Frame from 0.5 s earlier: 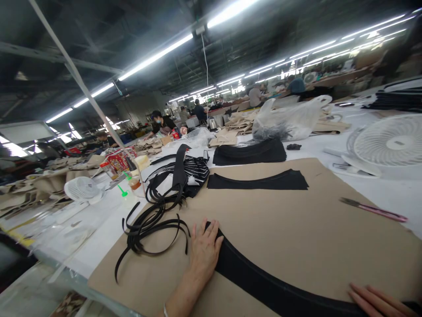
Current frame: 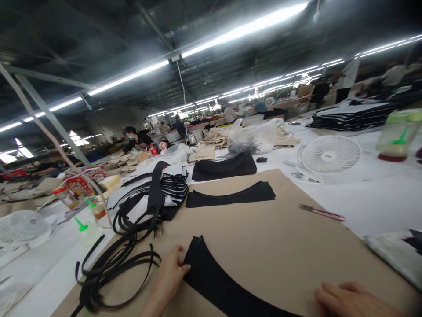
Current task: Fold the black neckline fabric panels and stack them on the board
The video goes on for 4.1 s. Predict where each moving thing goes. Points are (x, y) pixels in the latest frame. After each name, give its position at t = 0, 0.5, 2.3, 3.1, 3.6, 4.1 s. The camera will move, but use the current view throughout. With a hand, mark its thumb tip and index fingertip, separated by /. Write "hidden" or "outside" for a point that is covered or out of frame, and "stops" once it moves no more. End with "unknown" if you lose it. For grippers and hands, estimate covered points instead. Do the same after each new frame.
black curved neckline panel: (236, 299) (241, 273) (233, 201) stops
black curved neckline panel: (415, 242) (415, 242) (415, 242) outside hidden hidden
left hand: (183, 266)/(183, 252) (193, 263)/(192, 247) (262, 216)/(264, 211) outside outside outside

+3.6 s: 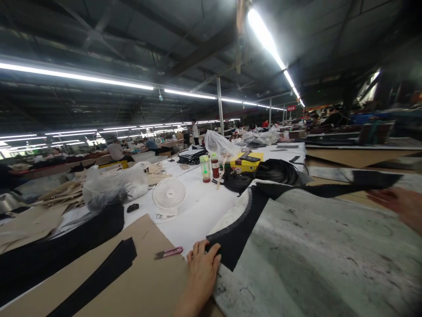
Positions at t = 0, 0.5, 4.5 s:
black curved neckline panel: (286, 218) (362, 203) hidden

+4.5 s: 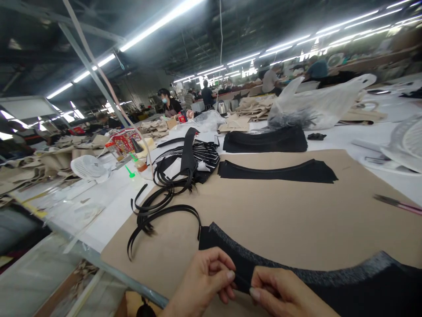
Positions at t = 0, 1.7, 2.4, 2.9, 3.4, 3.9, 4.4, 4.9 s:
narrow black fabric strip: (243, 282) outside (305, 290) (296, 277) stops
left hand: (240, 273)/(234, 271) outside/(308, 308) (287, 276)/(288, 286) (278, 266)/(281, 275) stops

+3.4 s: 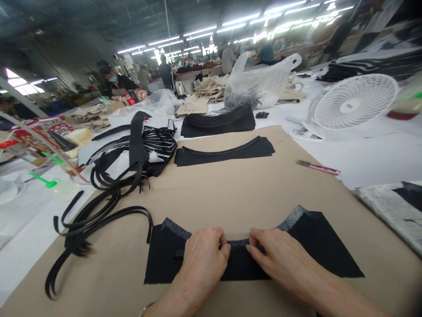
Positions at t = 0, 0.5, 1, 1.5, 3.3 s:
right hand: (254, 243)/(257, 254) (253, 243)/(256, 255) (253, 243)/(256, 255) (253, 243)/(257, 256) (293, 235)/(292, 238)

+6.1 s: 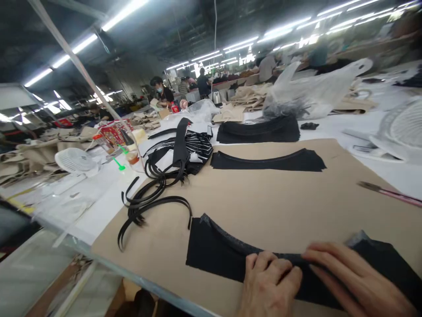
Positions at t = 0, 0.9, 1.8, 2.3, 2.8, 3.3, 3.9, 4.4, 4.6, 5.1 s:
narrow black fabric strip: (295, 260) (293, 263) (294, 265) (280, 265) (278, 266) (279, 266) (278, 265) (279, 264) (272, 261) (272, 261)
left hand: (298, 288)/(303, 270) (214, 236)/(217, 242) (214, 234)/(214, 236) (201, 224)/(202, 230) (200, 223)/(202, 228) (202, 224)/(199, 221) (200, 237)/(213, 231) (198, 236)/(208, 234) (199, 229)/(208, 222) (205, 228)/(210, 231)

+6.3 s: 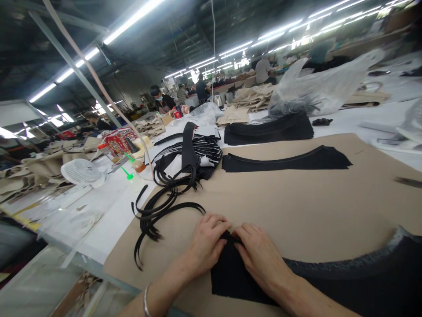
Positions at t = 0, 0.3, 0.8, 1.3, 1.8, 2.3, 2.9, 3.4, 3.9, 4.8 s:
left hand: (222, 238)/(233, 231) (225, 233)/(233, 239) (225, 235)/(232, 243) (220, 239)/(232, 238) (214, 246)/(226, 240) (216, 249)/(225, 240) (216, 251)/(224, 237) (211, 251)/(224, 238) (214, 254)/(221, 241) (205, 248)/(220, 243)
right hand: (240, 242)/(232, 241) (241, 242)/(234, 242) (244, 246)/(237, 250) (244, 249)/(236, 249) (238, 246)/(227, 239) (234, 255)/(225, 238) (232, 248)/(223, 234) (231, 252)/(222, 233) (232, 255)/(220, 239) (249, 242)/(235, 224)

